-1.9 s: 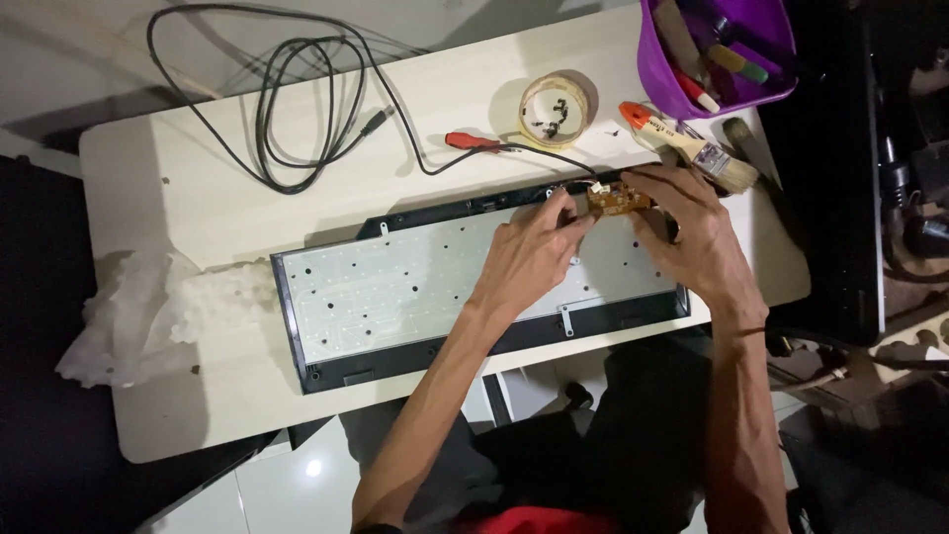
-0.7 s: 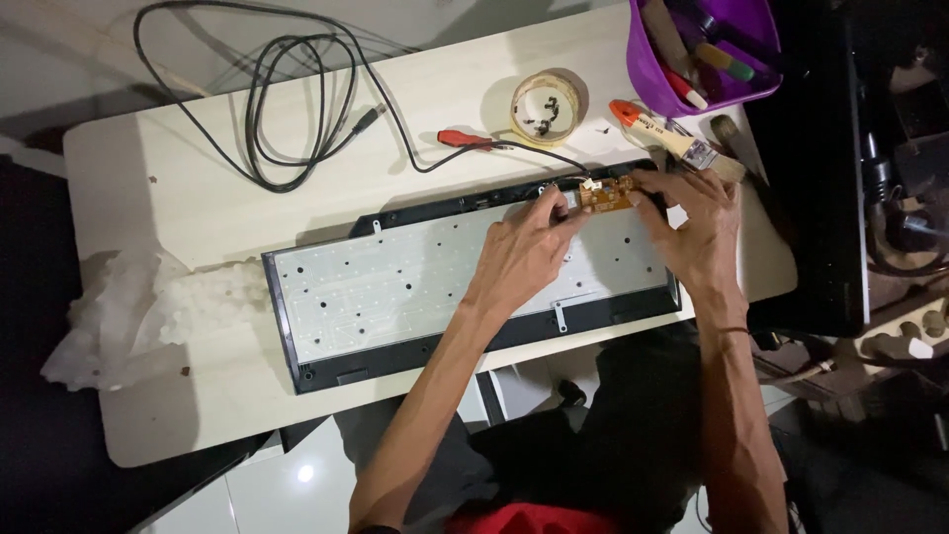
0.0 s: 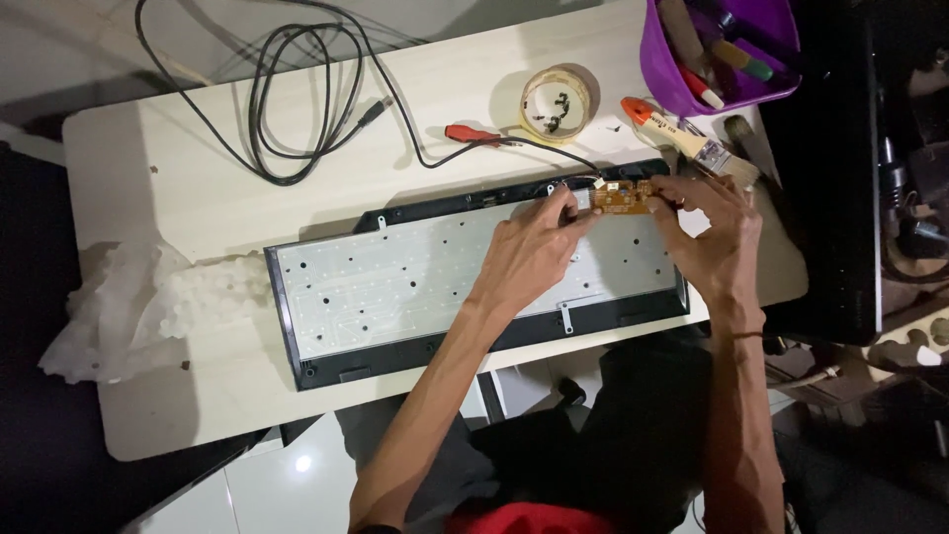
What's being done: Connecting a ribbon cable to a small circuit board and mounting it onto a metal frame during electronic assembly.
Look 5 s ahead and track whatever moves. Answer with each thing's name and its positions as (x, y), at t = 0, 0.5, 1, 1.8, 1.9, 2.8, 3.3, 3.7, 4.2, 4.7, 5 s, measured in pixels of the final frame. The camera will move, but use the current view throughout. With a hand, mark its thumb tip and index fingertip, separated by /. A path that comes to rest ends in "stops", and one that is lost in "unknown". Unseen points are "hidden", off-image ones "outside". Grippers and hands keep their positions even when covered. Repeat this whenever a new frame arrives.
left hand: (572, 230)/(591, 221) (575, 230)/(585, 220) (577, 228)/(592, 205) (600, 224)/(594, 192) (601, 225)/(594, 193) (599, 223)/(595, 188) (596, 225)/(593, 190) (594, 220)/(592, 189) (600, 223)/(596, 190) stops
right hand: (655, 200)/(654, 179) (655, 192)/(652, 172) (645, 191)/(641, 171) (653, 195)/(651, 181) (653, 195)/(653, 182) (663, 196)/(660, 185) (679, 207)/(677, 192) (667, 221)/(672, 207) (654, 212)/(663, 208) (662, 221)/(661, 211) (674, 216)/(667, 206)

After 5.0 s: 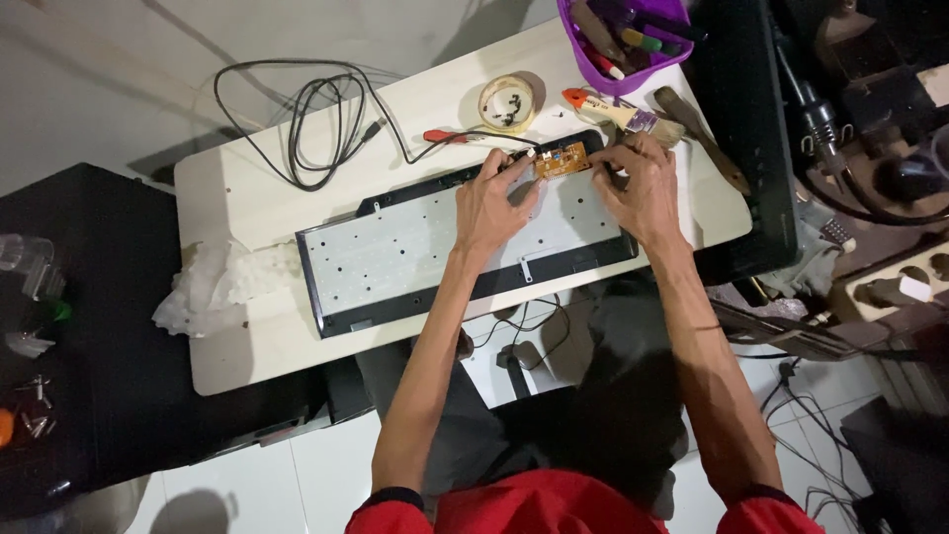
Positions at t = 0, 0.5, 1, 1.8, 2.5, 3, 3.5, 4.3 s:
left hand: (536, 185)/(533, 159) (533, 183)/(532, 157) (535, 180)/(533, 158) (538, 180)/(541, 168) (542, 182)/(530, 159) (542, 182)/(530, 160) (524, 178)/(533, 167) (518, 210)/(529, 208)
right hand: (600, 168)/(592, 161) (587, 165)/(589, 156) (587, 165)/(592, 155) (597, 160)/(587, 151) (584, 163)/(579, 148) (571, 165)/(575, 145) (655, 164)/(641, 152) (646, 206)/(628, 195)

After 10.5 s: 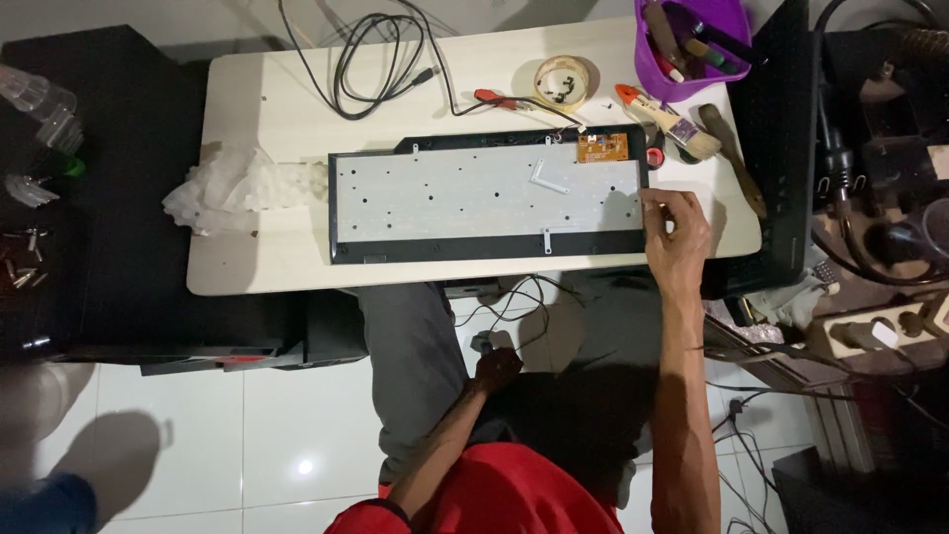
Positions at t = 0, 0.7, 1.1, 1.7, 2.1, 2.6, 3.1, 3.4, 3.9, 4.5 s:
L-shaped metal bracket: (543, 181) (543, 181) (543, 181) (550, 179) (579, 143) (598, 144) (627, 149) (652, 136) (634, 133) (607, 135)
left hand: (526, 360)/(520, 361) (543, 368)/(535, 362) (579, 365)/(582, 352) (530, 287)/(534, 274) (555, 161)/(560, 136) (582, 130)/(594, 118) (598, 114)/(607, 105) (587, 116)/(595, 112) (570, 104)/(576, 105) (574, 161)/(581, 148)
right hand: (655, 201)/(643, 193) (656, 203)/(643, 193) (627, 205)/(622, 194) (566, 190)/(566, 187) (606, 159)/(607, 156) (595, 168)/(604, 148) (632, 144)/(636, 137) (659, 136)/(665, 130) (654, 125)/(660, 101) (619, 128)/(625, 110)

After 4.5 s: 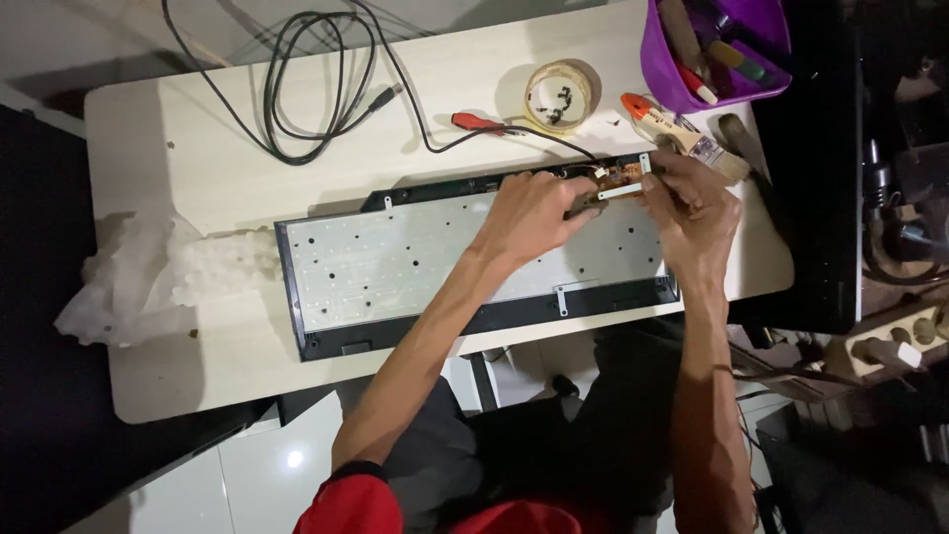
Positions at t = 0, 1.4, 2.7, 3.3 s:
L-shaped metal bracket: (632, 184) (630, 188) (654, 191) (618, 196)
right hand: (647, 177)/(653, 154) (651, 194)/(642, 178) (659, 192)/(675, 169) (630, 202)/(631, 188)

